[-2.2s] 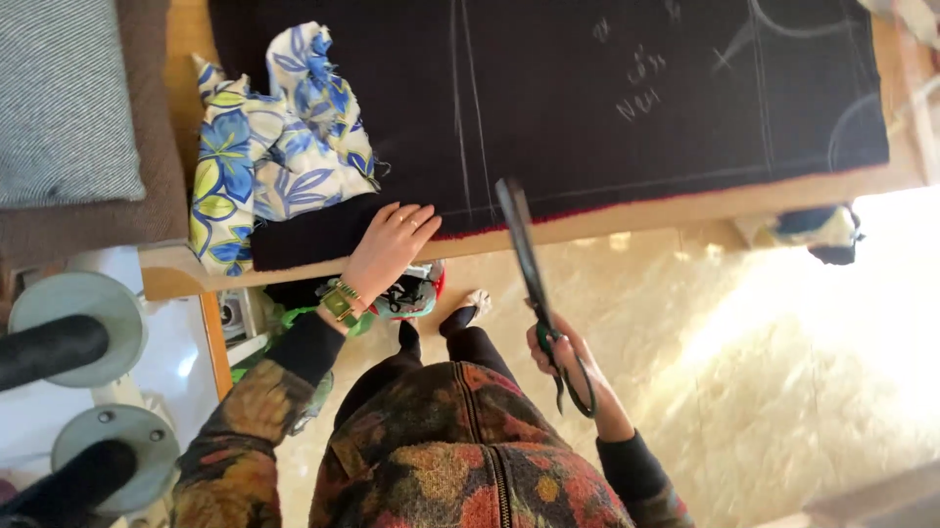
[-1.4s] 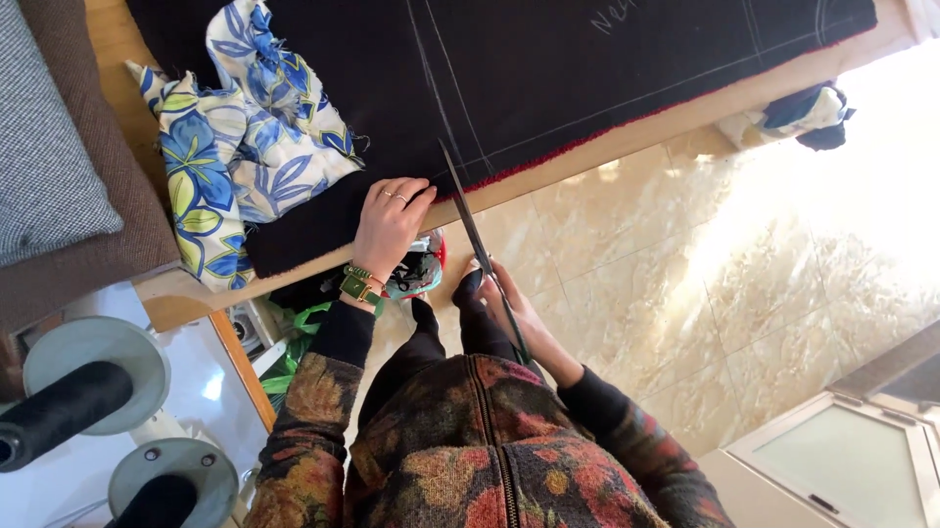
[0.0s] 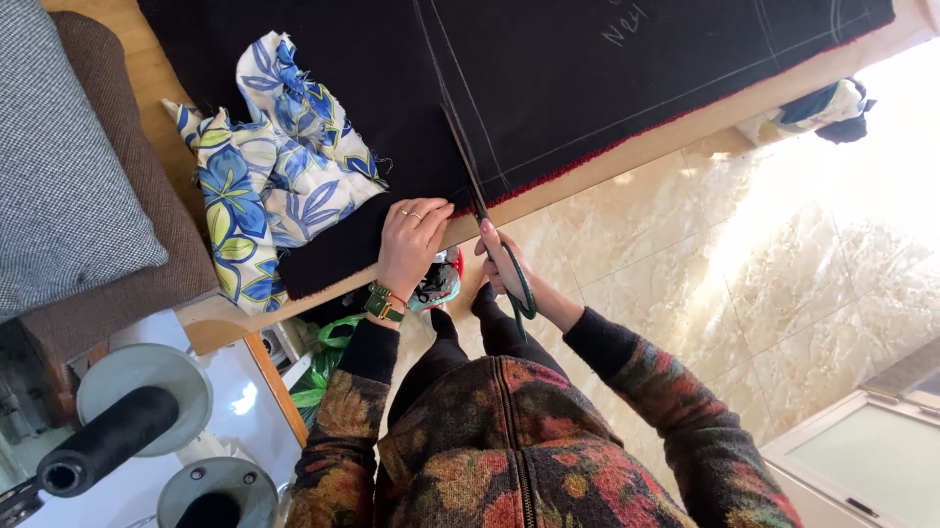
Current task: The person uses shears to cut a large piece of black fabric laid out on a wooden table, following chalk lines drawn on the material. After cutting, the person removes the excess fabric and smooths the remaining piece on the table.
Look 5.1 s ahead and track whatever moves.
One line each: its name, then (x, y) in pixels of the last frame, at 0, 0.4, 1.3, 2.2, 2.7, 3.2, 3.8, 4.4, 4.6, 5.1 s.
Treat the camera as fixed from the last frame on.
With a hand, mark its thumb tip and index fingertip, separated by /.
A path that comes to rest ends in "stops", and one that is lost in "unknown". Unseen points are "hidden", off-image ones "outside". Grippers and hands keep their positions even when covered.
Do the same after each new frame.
large green-handled shears: (482, 214) (469, 168) (451, 116) (428, 67) (413, 18) outside outside (435, 4) (501, 143) (671, 240)
large chalk-marked black fabric: (514, 88) (507, 78) (515, 43) outside outside outside (539, 1) (537, 6) (530, 7) outside
left hand: (448, 214)/(451, 206) (442, 213)/(448, 208) (418, 204)/(421, 201) (383, 207)/(390, 211) (375, 218)/(378, 227) (375, 221)/(375, 229) (376, 222)/(375, 229) (376, 212)/(380, 220) (368, 207)/(371, 215) (512, 181)/(492, 166)
right hand: (483, 220)/(478, 250) (464, 172)/(463, 206) (439, 121)/(435, 162) (419, 59)/(414, 108) outside/(403, 50) outside/(387, 18) outside outside/(419, 56) (526, 139)/(494, 189) (700, 249)/(644, 253)

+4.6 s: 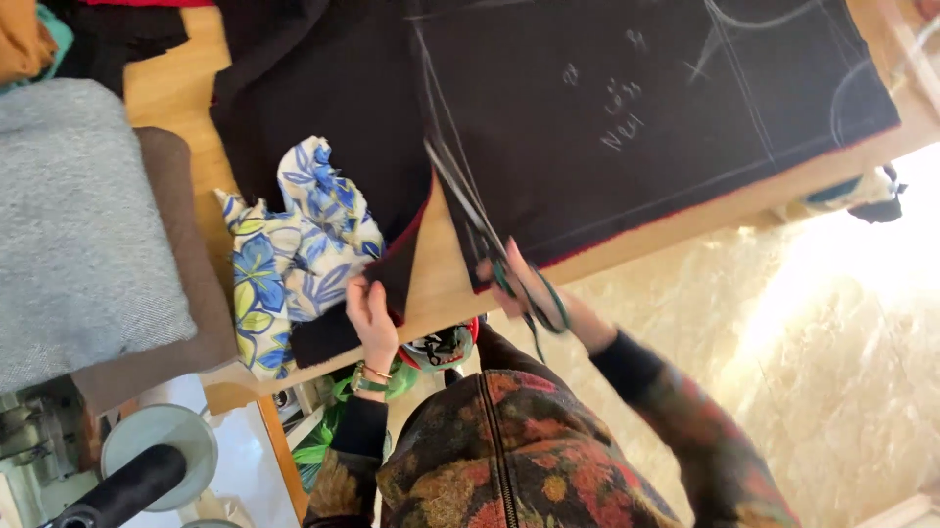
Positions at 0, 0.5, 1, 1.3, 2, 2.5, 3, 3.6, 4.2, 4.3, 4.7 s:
large green-handled shears: (491, 241) (666, 330) (858, 284) (887, 241) outside outside outside outside (925, 60) (917, 54) (897, 55)
large chalk-marked black fabric: (540, 106) (760, 25) stops
left hand: (375, 284)/(377, 290) (501, 272)/(482, 259) (759, 259)/(778, 225) (784, 222)/(802, 185) (881, 150)/(885, 119) (885, 104)/(905, 73) (890, 104)/(923, 71) (893, 99)/(923, 69) (900, 93)/(931, 63) stops
right hand: (512, 240)/(484, 279) (693, 342)/(640, 340) (896, 290)/(831, 282) (937, 238)/(855, 241) outside/(927, 197) outside outside/(929, 100) outside/(919, 100) (935, 61)/(919, 87) (929, 52)/(905, 78) (905, 53)/(895, 81)

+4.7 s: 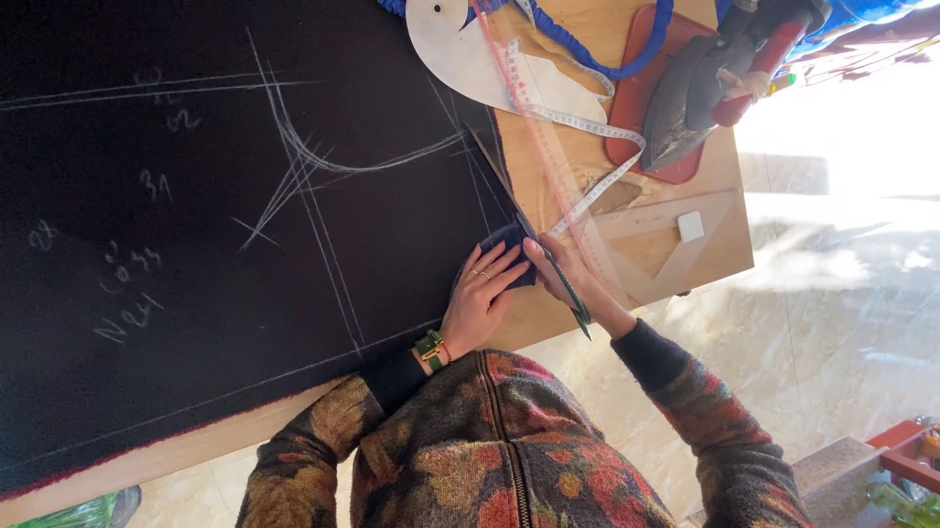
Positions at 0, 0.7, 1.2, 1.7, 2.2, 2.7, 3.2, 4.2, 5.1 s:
large green-handled shears: (526, 229) (581, 188) (573, 80) (543, 82) (539, 87) (517, 105) (497, 119) (469, 156) (459, 187)
left hand: (512, 285)/(531, 262) (511, 285)/(529, 260) (517, 278)/(535, 257) (522, 279)/(537, 256) (522, 280)/(537, 256) (522, 280)/(536, 256) (521, 282)/(536, 257) (522, 282)/(536, 259) (527, 298)/(535, 272)
right hand: (524, 235)/(529, 256) (596, 192)/(603, 216) (592, 84)/(616, 92) (564, 84)/(546, 94) (561, 92)/(559, 102) (521, 112)/(532, 116) (498, 127)/(521, 124) (469, 162)/(496, 161) (457, 195)/(488, 210)

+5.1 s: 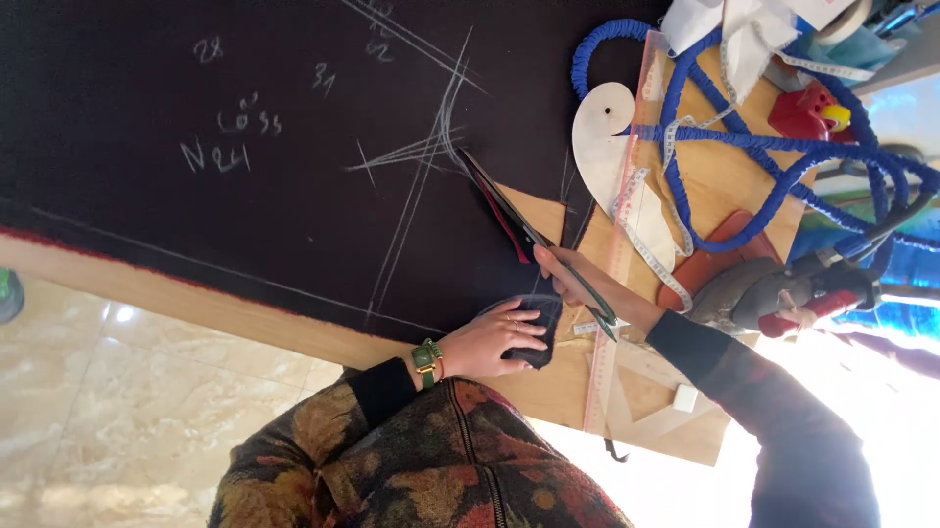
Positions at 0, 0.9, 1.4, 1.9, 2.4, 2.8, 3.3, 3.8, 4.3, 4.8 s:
large green-handled shears: (538, 242) (485, 253) (473, 247) (494, 251) (517, 221) (516, 221) (505, 224) (493, 225) (478, 226) (460, 217)
left hand: (526, 366)/(545, 349) (439, 305)/(449, 296) (436, 307)/(444, 297) (436, 309)/(444, 297) (438, 314)/(445, 298) (439, 316)/(445, 299) (437, 317)/(445, 299) (436, 318)/(444, 300) (436, 318)/(444, 299) (428, 321)/(439, 301)
right hand: (535, 246)/(545, 275) (484, 257)/(473, 289) (472, 253)/(457, 289) (496, 258)/(481, 291) (519, 223)/(519, 257) (516, 227)/(521, 260) (506, 225)/(501, 268) (497, 226)/(486, 269) (484, 228)/(464, 270) (478, 248)/(447, 247)

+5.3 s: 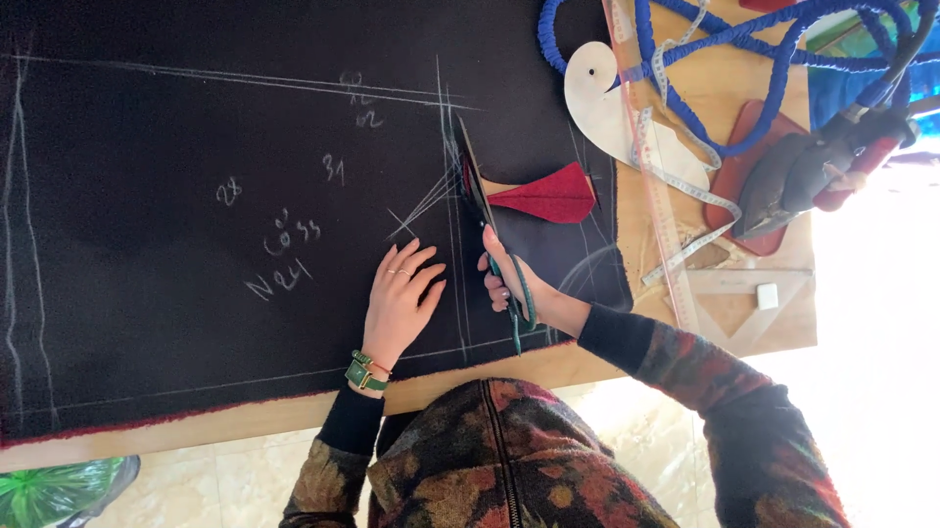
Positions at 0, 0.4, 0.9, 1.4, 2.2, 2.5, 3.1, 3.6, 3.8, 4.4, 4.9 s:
large green-handled shears: (488, 223) (479, 221) (469, 202) (467, 195) (520, 161) (545, 113) (509, 79) (495, 74) (465, 68) (409, 62) (386, 59)
left hand: (443, 280)/(444, 265) (442, 279)/(441, 265) (441, 277)/(441, 264) (443, 276)/(442, 264) (477, 161)/(437, 115) (449, 149)/(440, 114) (446, 154)/(443, 115) (446, 148)/(443, 117) (446, 145)/(440, 113) stops
right hand: (486, 227)/(481, 266) (480, 221)/(468, 267) (471, 201)/(458, 248) (470, 195)/(460, 241) (533, 142)/(510, 190) (552, 101)/(542, 127) (529, 76)/(510, 90) (507, 75)/(498, 97) (472, 69)/(468, 89) (415, 68)/(446, 85) (388, 64)/(424, 80)

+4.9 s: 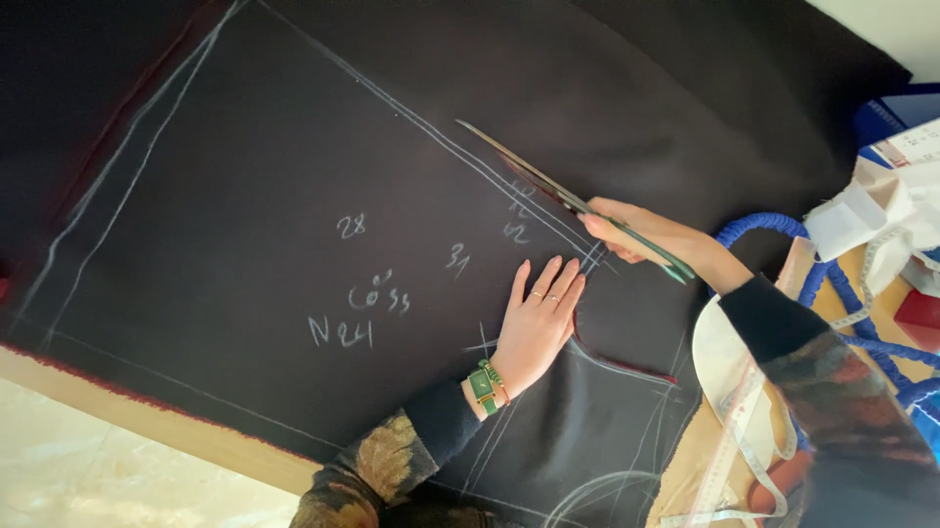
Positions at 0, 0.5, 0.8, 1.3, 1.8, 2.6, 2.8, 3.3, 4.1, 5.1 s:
large green-handled shears: (576, 204) (539, 177) (506, 147) (475, 128) (448, 112) (373, 64) (350, 46) (349, 54) (350, 60) (451, 176)
left hand: (570, 305)/(585, 276) (567, 305)/(581, 276) (566, 308)/(577, 276) (563, 308)/(575, 276) (563, 310)/(575, 277) (564, 313)/(573, 278) (568, 319)/(574, 277) (559, 310)/(569, 278) outside outside
right hand: (577, 216)/(595, 239) (540, 189)/(572, 209) (510, 158)/(529, 185) (480, 139)/(505, 166) (447, 121)/(476, 150) (367, 71)/(421, 103) (336, 48)/(406, 84) (333, 54)/(402, 89) (333, 63)/(407, 89) (453, 213)/(477, 223)

